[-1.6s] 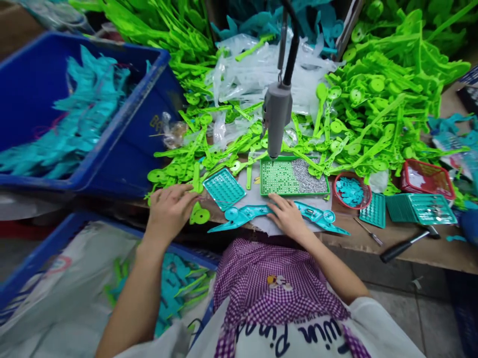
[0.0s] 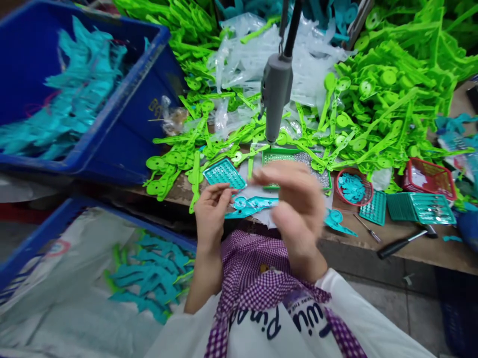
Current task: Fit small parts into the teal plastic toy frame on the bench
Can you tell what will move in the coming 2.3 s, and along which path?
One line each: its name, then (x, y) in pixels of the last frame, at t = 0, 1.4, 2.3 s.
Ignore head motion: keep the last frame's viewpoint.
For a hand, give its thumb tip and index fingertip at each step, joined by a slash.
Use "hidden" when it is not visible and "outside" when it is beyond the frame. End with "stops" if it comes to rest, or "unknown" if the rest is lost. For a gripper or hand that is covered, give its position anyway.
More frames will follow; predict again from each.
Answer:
left hand: (232, 189)/(228, 187) (204, 171)/(198, 162) (189, 191)/(193, 195)

